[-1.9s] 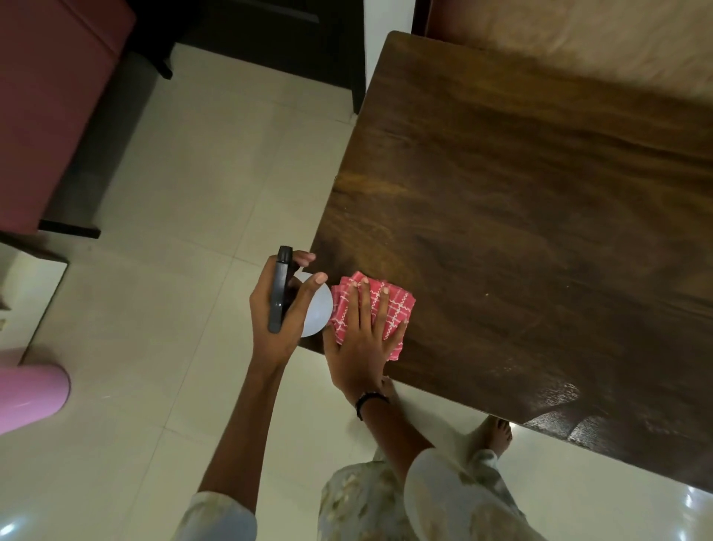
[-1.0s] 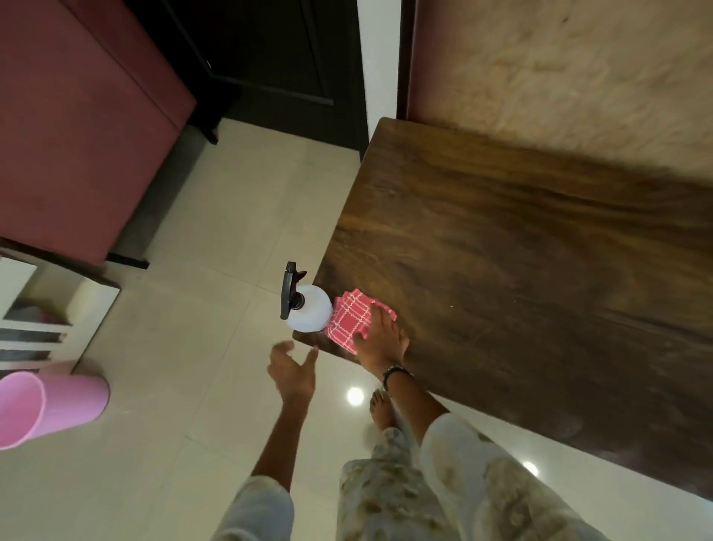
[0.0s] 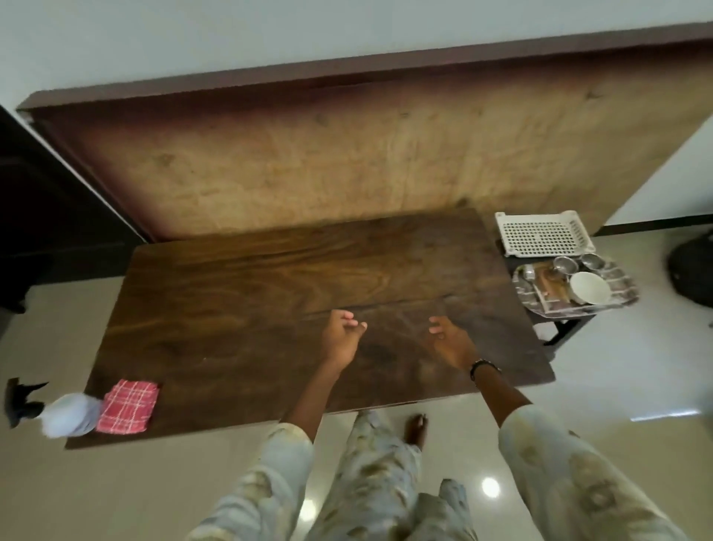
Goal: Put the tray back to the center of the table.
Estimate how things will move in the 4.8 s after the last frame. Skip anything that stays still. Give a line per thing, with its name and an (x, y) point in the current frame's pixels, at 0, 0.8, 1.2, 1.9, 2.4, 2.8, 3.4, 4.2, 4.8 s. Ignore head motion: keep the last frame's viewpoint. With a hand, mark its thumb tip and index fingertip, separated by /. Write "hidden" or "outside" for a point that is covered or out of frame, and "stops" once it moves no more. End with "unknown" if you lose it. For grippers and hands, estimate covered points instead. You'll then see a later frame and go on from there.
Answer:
brick-patterned tray with dishes: (574, 286) (574, 286) (574, 286) (565, 297) (576, 299) (538, 294) (419, 308) (302, 326) (291, 318)
left hand: (365, 324)/(353, 318) (517, 287)/(527, 282) (551, 289)/(553, 294) (533, 301)/(529, 307) (537, 309)/(537, 308) (494, 311)/(491, 314) (363, 331)/(360, 330) (235, 353)/(233, 356) (232, 337)/(231, 340)
right hand: (434, 342)/(431, 324) (582, 280)/(577, 278) (652, 271)/(639, 272) (630, 280)/(622, 279) (646, 285)/(640, 282) (611, 280)/(604, 277) (483, 298)/(479, 294) (360, 312)/(360, 308) (346, 311)/(346, 310)

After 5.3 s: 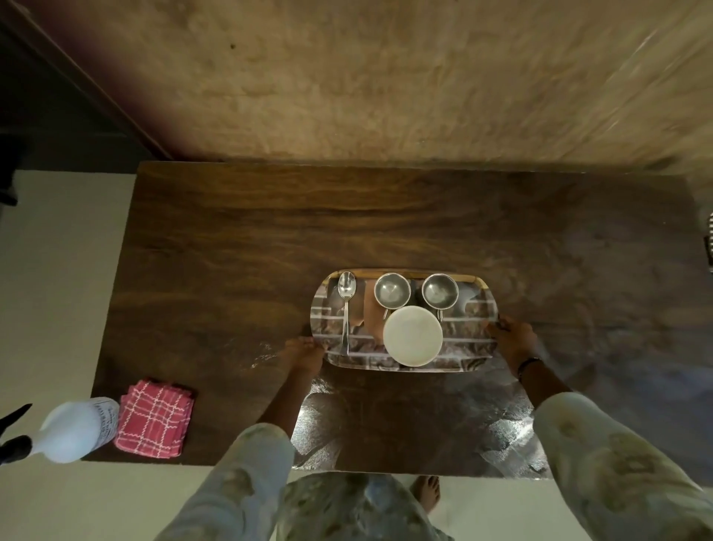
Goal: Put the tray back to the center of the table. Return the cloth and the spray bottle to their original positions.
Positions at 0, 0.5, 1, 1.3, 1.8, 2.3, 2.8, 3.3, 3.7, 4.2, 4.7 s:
white spray bottle with black trigger: (65, 432) (65, 432) (65, 432) (65, 432) (62, 431) (85, 422) (86, 434) (281, 502) (585, 510) outside outside
red checkered cloth: (154, 419) (154, 419) (154, 419) (154, 419) (154, 419) (148, 421) (155, 438) (401, 505) outside outside outside
left hand: (327, 344)/(320, 347) (327, 347)/(324, 345) (285, 414)/(286, 404) (178, 500)/(176, 493) (42, 466)/outside (53, 426)/(27, 402) (46, 438)/(32, 419) (296, 533)/(287, 509) outside/(669, 513) outside outside
right hand: (486, 328)/(486, 324) (495, 326)/(493, 320) (470, 344)/(466, 337) (328, 401)/(326, 393) (150, 439)/(168, 413) (143, 423)/(169, 383) (146, 453)/(169, 418) (404, 522)/(400, 456) outside outside outside

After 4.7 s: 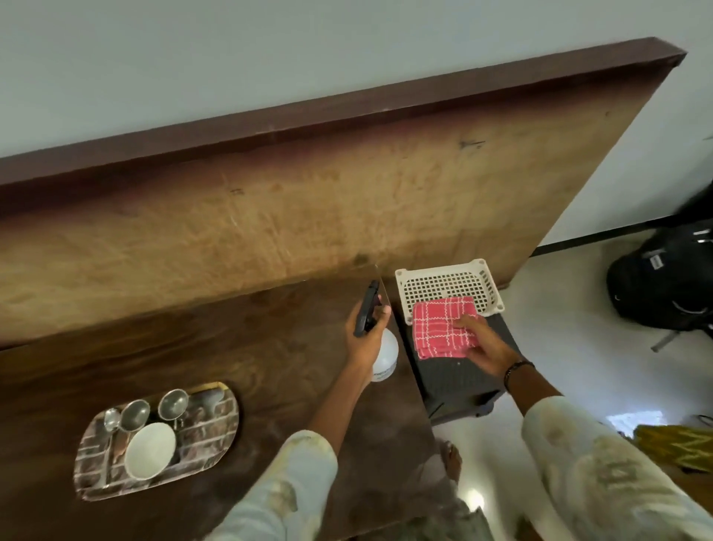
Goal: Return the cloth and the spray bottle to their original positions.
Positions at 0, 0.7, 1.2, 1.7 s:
white spray bottle with black trigger: (378, 340) (425, 278) (436, 298) (435, 305)
red checkered cloth: (444, 327) (466, 283) (473, 302) (471, 303)
white plastic basket: (448, 291) (448, 291) (456, 310) (460, 303)
left hand: (391, 311)/(383, 302) (430, 260)/(424, 257) (444, 285)/(439, 280) (445, 299)/(425, 289)
right hand: (450, 324)/(453, 313) (469, 280)/(473, 271) (479, 298)/(480, 290) (480, 299)/(484, 290)

